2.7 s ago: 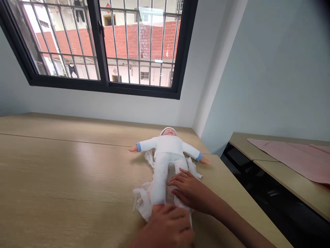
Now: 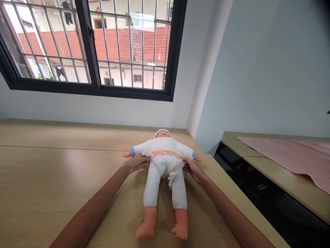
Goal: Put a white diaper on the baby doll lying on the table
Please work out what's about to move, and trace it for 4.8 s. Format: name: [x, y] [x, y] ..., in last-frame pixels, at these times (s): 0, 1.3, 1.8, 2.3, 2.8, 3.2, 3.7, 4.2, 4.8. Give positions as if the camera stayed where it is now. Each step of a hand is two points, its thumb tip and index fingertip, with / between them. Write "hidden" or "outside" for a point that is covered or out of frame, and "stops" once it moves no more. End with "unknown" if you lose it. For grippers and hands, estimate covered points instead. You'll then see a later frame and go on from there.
left hand: [153, 158]/[151, 161] [183, 174]/[186, 161] [184, 176]/[187, 164] [183, 176]/[186, 165] [183, 177]/[187, 167] [185, 177]/[184, 165] [185, 177]/[184, 164] [186, 175]/[183, 165] [189, 169]/[185, 158]
right hand: [182, 159]/[180, 159] [181, 157]/[180, 156] [183, 156]/[181, 155] [185, 176]/[182, 171] [187, 157]/[186, 157] [186, 158]/[186, 158] [185, 162]/[182, 158] [187, 164]/[185, 159] [185, 161]/[183, 156]

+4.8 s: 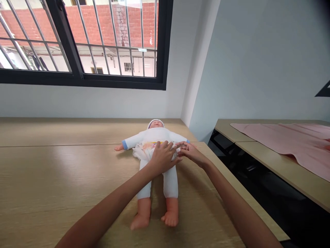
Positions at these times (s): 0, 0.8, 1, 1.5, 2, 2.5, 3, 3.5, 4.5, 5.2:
left hand: [182, 158]/[177, 148] [180, 158]/[175, 150] [179, 157]/[177, 148] [175, 148]/[172, 153] [174, 146]/[171, 151] [172, 143]/[173, 143] [177, 151]/[178, 151] [180, 169]/[174, 161] [183, 163]/[182, 161] [184, 166]/[180, 160]
right hand: [178, 151]/[176, 146] [183, 143]/[185, 146] [182, 144]/[185, 147] [180, 150]/[184, 149] [179, 149]/[182, 148] [180, 149]/[183, 148] [180, 149]/[183, 148] [179, 150]/[183, 148] [178, 147]/[185, 147] [175, 148]/[180, 148]

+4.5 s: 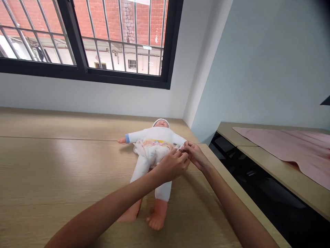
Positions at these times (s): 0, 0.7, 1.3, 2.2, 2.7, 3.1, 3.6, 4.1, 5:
white diaper: [156, 150] [155, 151] [153, 151] [154, 150] [154, 151] [153, 151] [155, 149] [156, 150] [162, 153]
left hand: [186, 164]/[184, 162] [186, 167]/[182, 161] [183, 167]/[180, 163] [173, 166]/[171, 150] unknown
right hand: [181, 147]/[188, 148] [177, 148]/[183, 148] [168, 146]/[171, 144] [180, 132]/[178, 132] [158, 156]/[155, 145] [161, 164]/[152, 146] [153, 163]/[146, 156] [146, 165]/[143, 157] [145, 177]/[144, 169]

